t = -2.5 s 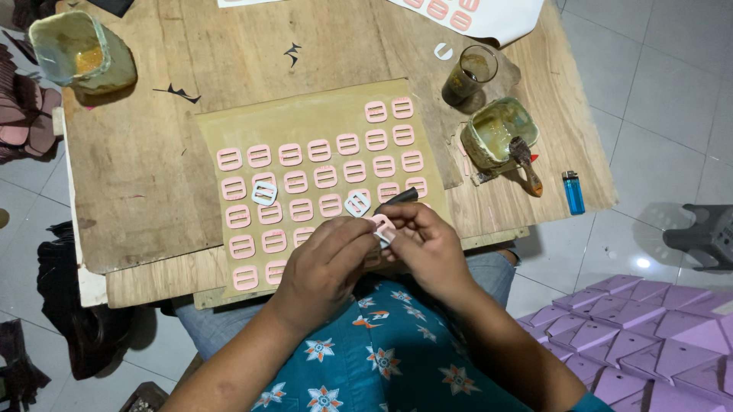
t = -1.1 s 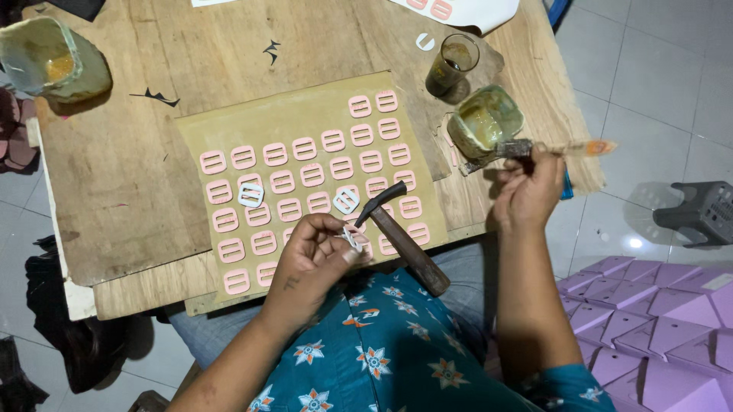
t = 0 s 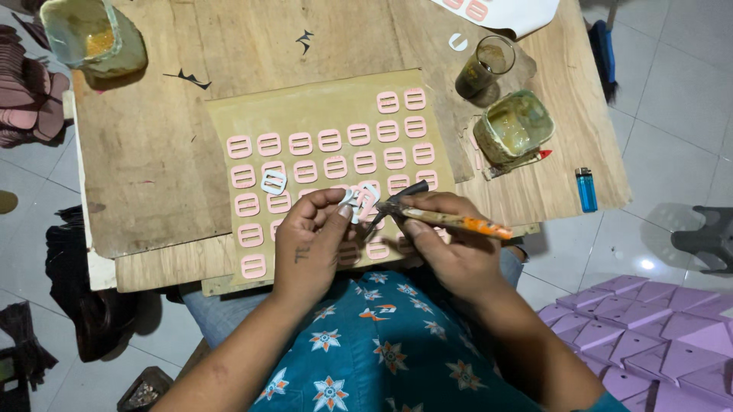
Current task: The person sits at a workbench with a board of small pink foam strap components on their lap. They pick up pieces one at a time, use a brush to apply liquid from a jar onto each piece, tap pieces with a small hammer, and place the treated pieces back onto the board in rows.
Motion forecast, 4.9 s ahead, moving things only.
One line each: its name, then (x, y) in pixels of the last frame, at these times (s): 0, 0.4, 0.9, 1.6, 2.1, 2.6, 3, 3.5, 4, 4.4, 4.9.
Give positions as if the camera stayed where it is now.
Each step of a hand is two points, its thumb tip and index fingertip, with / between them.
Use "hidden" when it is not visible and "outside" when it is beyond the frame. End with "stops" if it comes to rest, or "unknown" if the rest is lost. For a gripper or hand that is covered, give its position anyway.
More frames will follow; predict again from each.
glue brush with orange-tipped handle: (447, 220) (429, 226) (436, 217) (427, 222) (442, 241) (449, 227) (511, 195) (505, 207) stops
pink and white layered buckle piece: (362, 201) (360, 208) (370, 221) (370, 223) (363, 217) (372, 222) (371, 216) (378, 212) (389, 219) (384, 233) (382, 236)
left hand: (345, 209)/(346, 197) (344, 216)/(348, 204) (357, 228)/(363, 215) (357, 232)/(363, 224) (347, 224)/(351, 217) (355, 230)/(359, 224) (345, 229)/(356, 217) (359, 232)/(372, 214) (375, 245)/(387, 226) (371, 245)/(373, 237) (369, 245)/(366, 231)
right hand: (416, 226)/(421, 205) (399, 235)/(401, 216) (410, 223)/(413, 204) (402, 225)/(409, 209) (408, 244)/(414, 228) (428, 226)/(436, 207) (495, 196)/(508, 192) (451, 222)/(467, 207) (395, 238)/(398, 233) (398, 244)/(401, 239) (405, 239)/(411, 214)

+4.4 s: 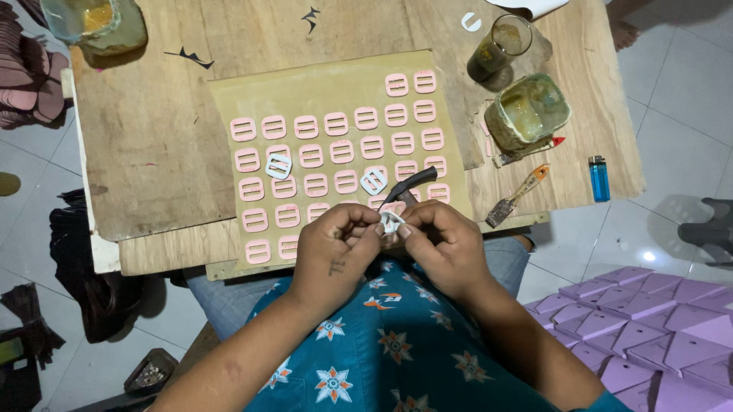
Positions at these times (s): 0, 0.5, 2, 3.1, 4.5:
glue brush with orange-tipped handle: (518, 196) (518, 196) (518, 196) (518, 196) (574, 113)
pink and white layered buckle piece: (392, 220) (389, 222) (391, 216) (389, 219) (372, 215)
left hand: (378, 231)/(380, 223) (375, 231)/(373, 217) (385, 238)/(379, 203) (370, 222)/(383, 207) (362, 225)/(360, 207)
right hand: (406, 230)/(409, 226) (413, 225)/(419, 200) (412, 218)/(407, 205) (398, 245)/(394, 231) (565, 122)/(578, 112)

